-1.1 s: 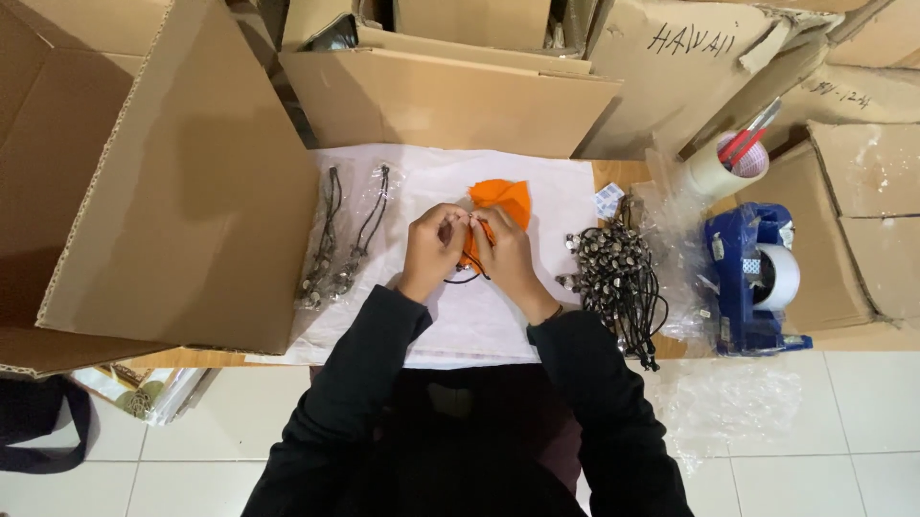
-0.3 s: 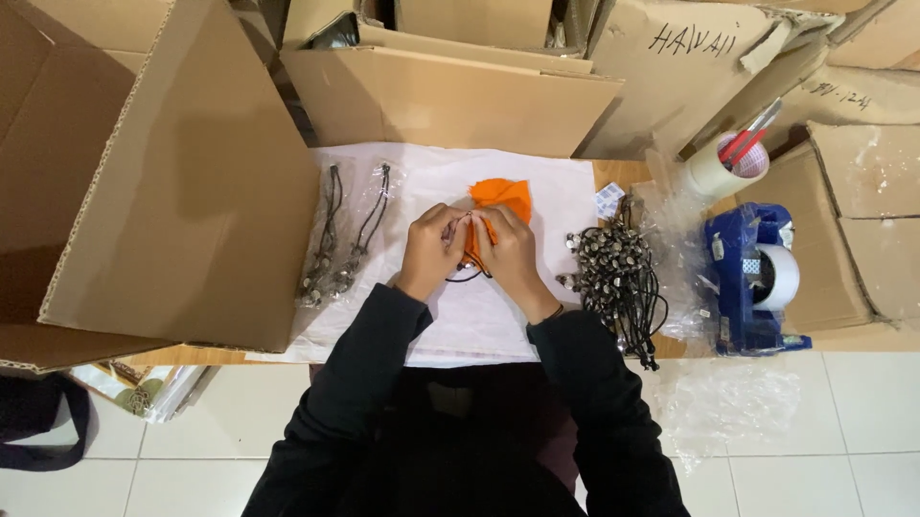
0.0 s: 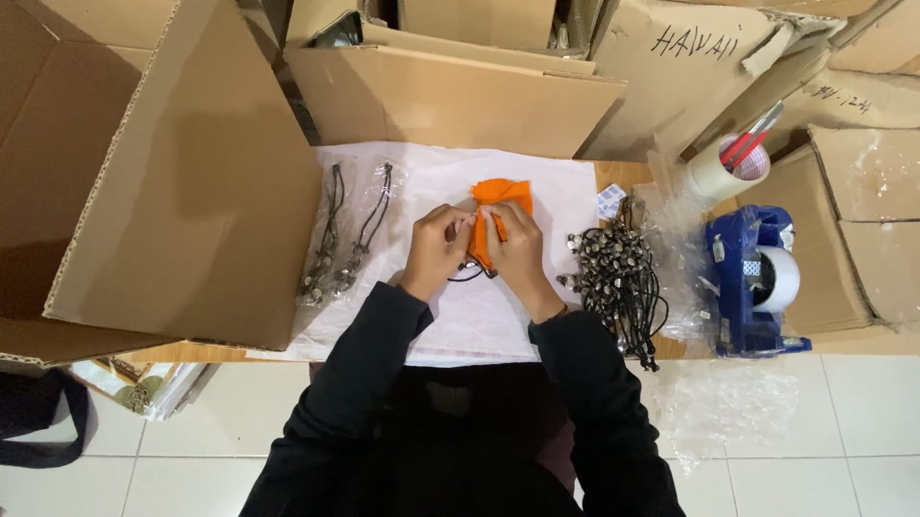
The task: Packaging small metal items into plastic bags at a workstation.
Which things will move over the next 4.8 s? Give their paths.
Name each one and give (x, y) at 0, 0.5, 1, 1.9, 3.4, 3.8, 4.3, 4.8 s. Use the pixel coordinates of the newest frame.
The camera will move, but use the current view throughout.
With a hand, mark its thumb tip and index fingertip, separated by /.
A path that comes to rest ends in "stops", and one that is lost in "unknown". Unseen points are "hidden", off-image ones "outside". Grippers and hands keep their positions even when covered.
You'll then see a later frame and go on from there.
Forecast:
left hand: (470, 221)/(473, 221) (472, 219)/(474, 219) (470, 216)/(473, 219) (470, 214)/(474, 213) (464, 216)/(471, 200) (477, 221)/(485, 208) stops

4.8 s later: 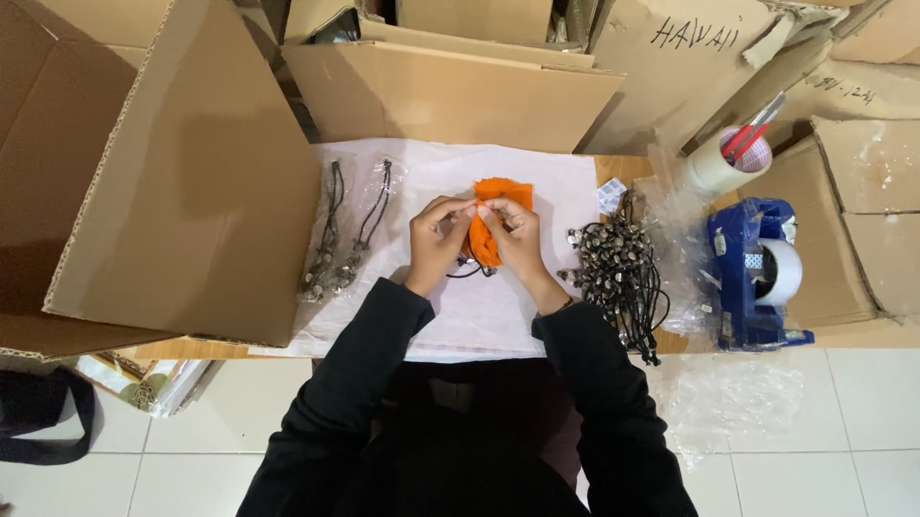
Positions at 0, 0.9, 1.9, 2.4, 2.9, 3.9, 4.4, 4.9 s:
left hand: (476, 210)/(478, 202) (470, 207)/(475, 202) (454, 199)/(433, 189) (448, 198)/(429, 193) (469, 204)/(464, 191) (456, 202)/(453, 194) (441, 194)/(436, 189) (464, 208)/(463, 205)
right hand: (477, 208)/(479, 205) (470, 209)/(472, 207) (480, 213)/(490, 214) (477, 209)/(484, 211) (474, 205)/(474, 201) (474, 220)/(476, 217) (470, 222)/(475, 220) (474, 218)/(481, 223)

